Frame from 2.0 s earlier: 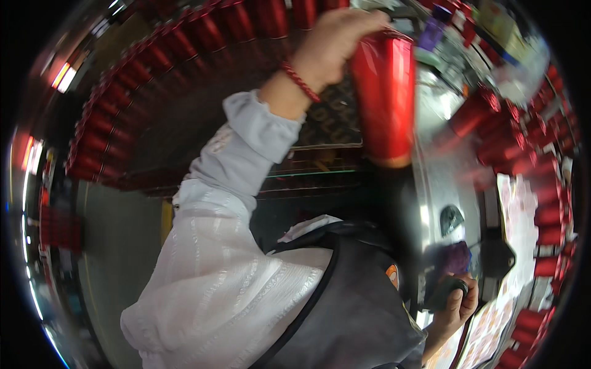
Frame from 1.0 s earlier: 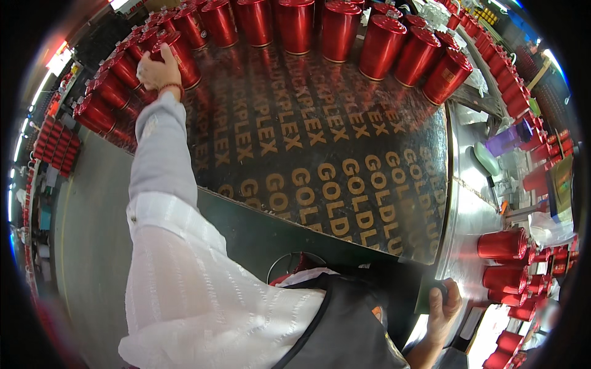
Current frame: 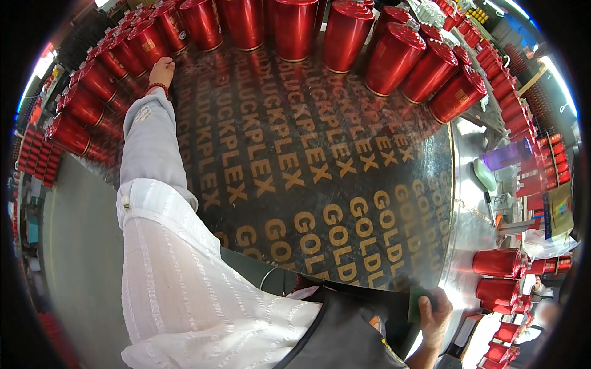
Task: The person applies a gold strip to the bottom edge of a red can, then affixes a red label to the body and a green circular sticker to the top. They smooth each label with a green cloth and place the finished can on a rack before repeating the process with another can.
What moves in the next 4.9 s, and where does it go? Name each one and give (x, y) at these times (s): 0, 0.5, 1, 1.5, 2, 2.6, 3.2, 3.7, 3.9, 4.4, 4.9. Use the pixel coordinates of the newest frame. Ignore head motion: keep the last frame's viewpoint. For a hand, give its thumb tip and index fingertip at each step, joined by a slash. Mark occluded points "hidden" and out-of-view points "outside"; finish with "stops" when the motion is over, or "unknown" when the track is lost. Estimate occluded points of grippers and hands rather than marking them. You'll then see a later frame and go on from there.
red metallic can: (499, 263) (499, 263) (499, 263) (498, 259) (460, 358) outside stops
small green smoothing pad: (421, 304) (441, 316) (452, 341) hidden hidden hidden hidden hidden hidden hidden hidden
left hand: (173, 61)/(170, 58) (186, 32)/(184, 31) unknown
right hand: (421, 294)/(425, 298) (448, 310)/(448, 305) (439, 347)/(446, 339) outside outside outside outside outside outside outside outside

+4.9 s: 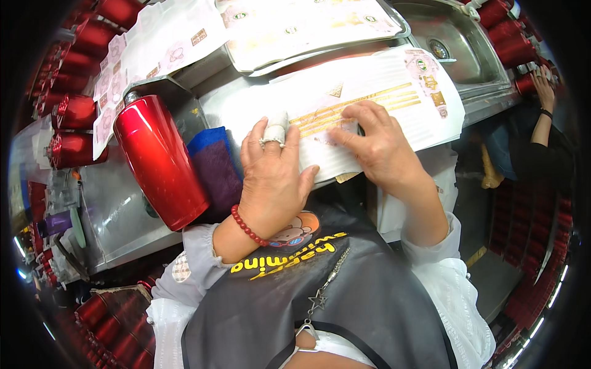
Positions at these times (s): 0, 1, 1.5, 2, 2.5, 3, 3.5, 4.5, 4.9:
red metallic can: (161, 160) (161, 160) (161, 160) (161, 160) (161, 160) (161, 160) (173, 158) (170, 152) (162, 157)
pink floral decal: (328, 132) (318, 112) (287, 147) (245, 140) (201, 36) (168, 52) (189, 49) (122, 83) hidden
left hand: (308, 169)/(293, 128) (294, 136)/(280, 140) (261, 172)/(259, 169) (182, 211)/(170, 201) (173, 220)/(147, 179) (121, 75)/(129, 72) (200, 221)/(148, 171) (209, 204)/(150, 176) (205, 207)/(147, 175)
right hand: (354, 145)/(337, 130) (347, 126)/(330, 111) (298, 166)/(295, 157) (215, 85)/(224, 78) (158, 20)/(165, 20) outside (152, 19)/(158, 12) (241, 178)/(233, 177) (233, 195)/(217, 195)

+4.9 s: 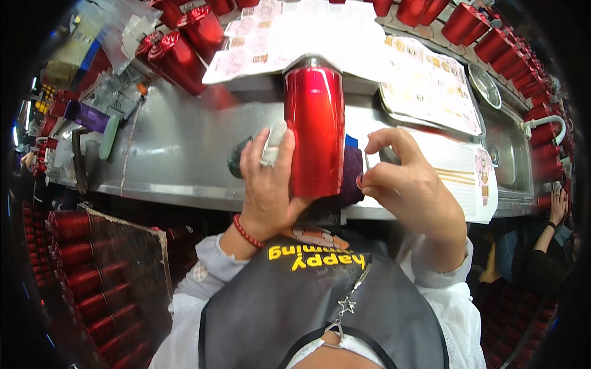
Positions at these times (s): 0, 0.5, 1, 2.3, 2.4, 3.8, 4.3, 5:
thin gold strip: (362, 181) (328, 204) (316, 191) (318, 190) (318, 190) (318, 189) (331, 190) (338, 189)
left hand: (319, 192)/(287, 133) (318, 207)/(313, 197) (293, 186)/(286, 186) (289, 177)/(285, 164) (291, 179)/(285, 163) (294, 204)/(293, 200) (301, 205)/(315, 210) (309, 195)/(323, 196)
right hand: (370, 193)/(372, 185) (341, 210)/(346, 202) (338, 194)/(345, 189) (340, 192)/(348, 188) (340, 193)/(347, 189) (336, 191)/(350, 189) (349, 195)/(361, 193) (349, 194)/(361, 188)

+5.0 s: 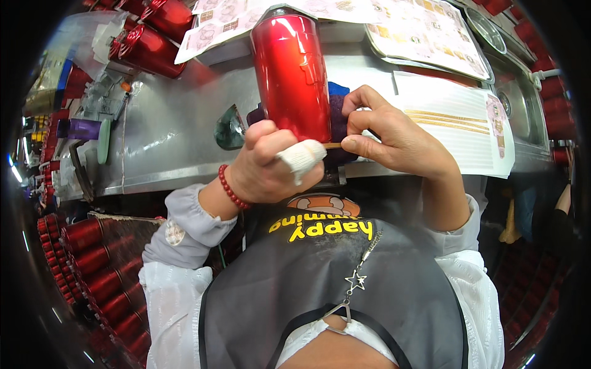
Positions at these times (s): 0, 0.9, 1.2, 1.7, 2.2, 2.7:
left hand: (302, 156)/(315, 155) (298, 160)/(312, 164) (296, 161)/(310, 166) (298, 156)/(314, 162) (294, 160)/(306, 168) (293, 162)/(307, 168)
right hand: (345, 149)/(359, 141) (354, 151)/(366, 141) (361, 153)/(373, 143) (354, 145)/(370, 139) (351, 145)/(364, 141) (350, 145)/(361, 141)

